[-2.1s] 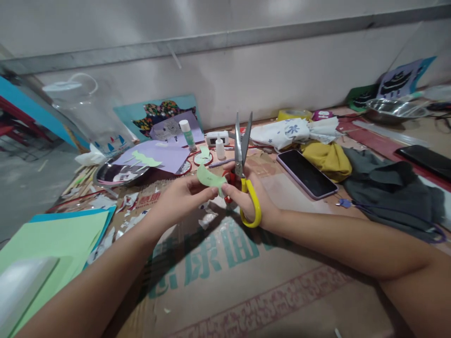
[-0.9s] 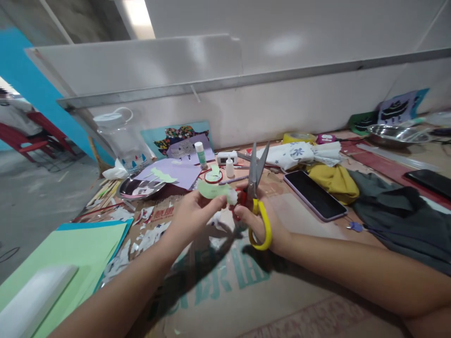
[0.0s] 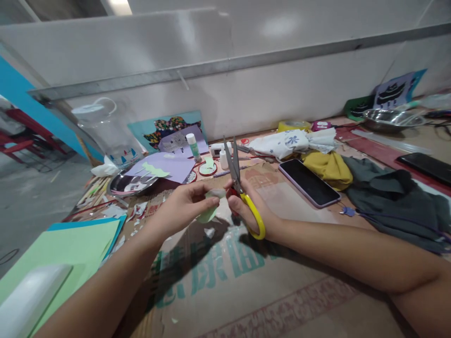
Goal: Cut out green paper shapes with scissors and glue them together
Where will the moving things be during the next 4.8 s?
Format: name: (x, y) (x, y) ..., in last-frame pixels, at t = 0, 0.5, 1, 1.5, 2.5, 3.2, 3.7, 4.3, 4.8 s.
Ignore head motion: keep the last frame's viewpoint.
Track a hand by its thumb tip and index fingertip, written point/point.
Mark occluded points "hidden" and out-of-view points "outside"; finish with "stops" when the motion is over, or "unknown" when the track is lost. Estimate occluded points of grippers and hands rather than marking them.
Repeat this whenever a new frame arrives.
scissors with yellow and red handles: (239, 190) (234, 208) stops
left hand: (224, 200)/(220, 202) (215, 183)/(210, 194) (212, 184)/(205, 193) (212, 184)/(204, 194) (211, 184)/(202, 195) (210, 184)/(202, 194) (209, 183)/(202, 193) (209, 183)/(201, 194) (211, 181)/(205, 185)
right hand: (226, 198)/(226, 190) (223, 222)/(218, 210) (220, 224)/(216, 210) (221, 224)/(216, 211) (226, 224)/(215, 211) (221, 226)/(216, 212) (226, 224)/(214, 210) (219, 225)/(216, 212) (225, 223)/(216, 209)

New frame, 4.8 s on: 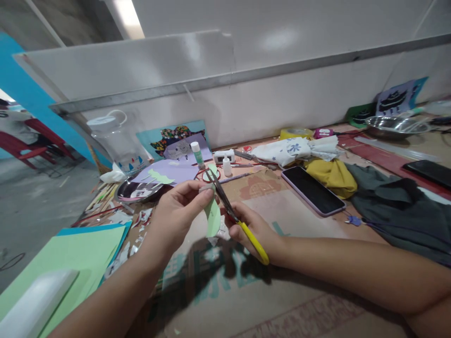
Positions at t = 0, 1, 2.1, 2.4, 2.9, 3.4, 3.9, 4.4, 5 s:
scissors with yellow and red handles: (235, 217) (235, 217) (238, 186) (239, 188) (252, 182) (255, 182) (249, 188) (248, 193) (248, 194)
small curved green paper piece: (213, 214) (216, 216) (213, 198) (220, 198) (234, 182) (238, 182) (227, 193) (223, 204) (222, 204)
bunch of white paper scraps: (218, 236) (218, 236) (218, 236) (218, 236) (214, 231) (182, 233) (152, 235) stops
left hand: (215, 190)/(209, 193) (214, 190)/(207, 196) (216, 203)/(220, 176) (217, 204)/(224, 184) (217, 236)/(223, 232) unknown
right hand: (228, 231)/(219, 217) (221, 231)/(221, 220) (223, 207)/(221, 187) (224, 204)/(227, 189) (237, 188)/(241, 184) (241, 188)/(243, 186) (232, 198)/(234, 190) stops

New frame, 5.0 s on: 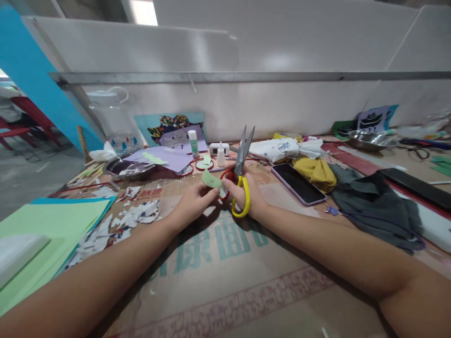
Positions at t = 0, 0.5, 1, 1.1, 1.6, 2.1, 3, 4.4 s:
scissors with yellow and red handles: (238, 175) (240, 174) (231, 183) (229, 188) (222, 198) stops
small curved green paper piece: (212, 181) (214, 181) (182, 147) (177, 143) (178, 144) (181, 146) (178, 147) (176, 146)
left hand: (227, 188)/(221, 192) (227, 189)/(223, 193) (194, 158)/(196, 164) (190, 152)/(192, 159) (194, 157)/(197, 160) (195, 160)/(195, 165) (192, 159)/(193, 161) (191, 157)/(193, 158)
right hand: (223, 180)/(226, 169) (224, 178)/(228, 169) (222, 188)/(218, 183) (222, 196)/(215, 190) (212, 210)/(210, 202) (209, 207)/(211, 202) stops

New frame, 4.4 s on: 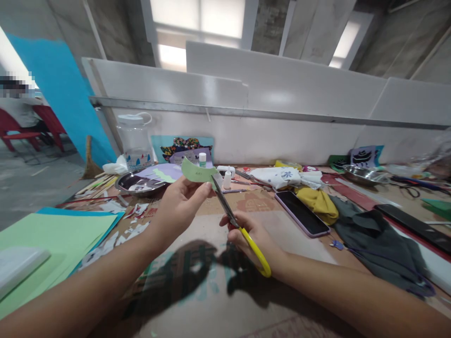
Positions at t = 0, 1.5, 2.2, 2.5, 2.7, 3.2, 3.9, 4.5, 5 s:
small curved green paper piece: (199, 173) (202, 177) (202, 176) (202, 177) (201, 177) (200, 178) (202, 184) stops
left hand: (213, 183)/(212, 183) (215, 187)/(216, 192) (215, 187)/(216, 189) (215, 187)/(216, 189) (216, 187)/(217, 191) (216, 188)/(216, 196) (220, 193)/(221, 194) (220, 193)/(221, 195) (214, 179)/(205, 174)
right hand: (222, 233)/(221, 228) (231, 234)/(221, 226) (228, 235)/(221, 227) (224, 235)/(221, 227) (225, 235)/(222, 227) (231, 236)/(221, 227) stops

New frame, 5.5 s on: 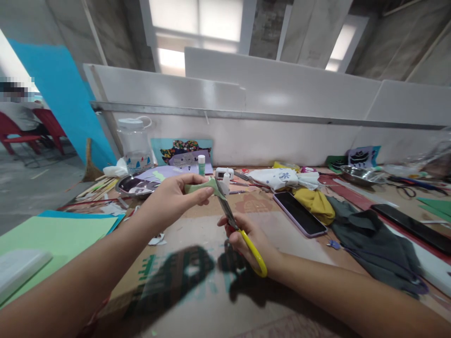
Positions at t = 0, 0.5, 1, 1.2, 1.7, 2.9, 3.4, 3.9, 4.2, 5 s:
small curved green paper piece: (204, 187) (197, 187) (197, 188) (197, 189) (196, 189) (208, 193) (213, 197) (211, 200) (211, 202) (208, 208)

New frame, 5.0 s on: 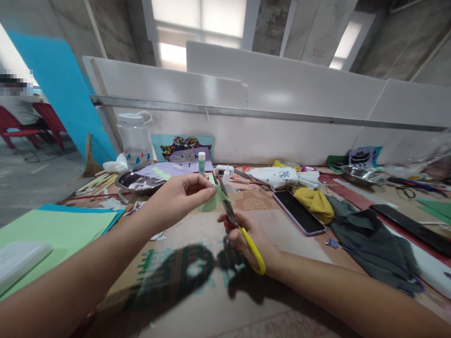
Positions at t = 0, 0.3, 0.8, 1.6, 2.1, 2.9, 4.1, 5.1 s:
small curved green paper piece: (208, 204) (209, 204) (210, 208) (212, 210) (211, 212) (214, 213) (224, 212) (227, 210)
left hand: (220, 189)/(211, 196) (220, 190)/(211, 197) (221, 193)/(209, 200) (221, 197)/(210, 204) (221, 194)/(210, 202) (221, 195)/(210, 202) (223, 197)/(214, 206) (222, 196)/(212, 206)
right hand: (228, 233)/(220, 223) (224, 234)/(219, 224) (231, 238)/(218, 223) (231, 237)/(219, 225) (227, 235)/(218, 225) (233, 238)/(217, 226) (231, 238)/(221, 229) (230, 236)/(226, 234)

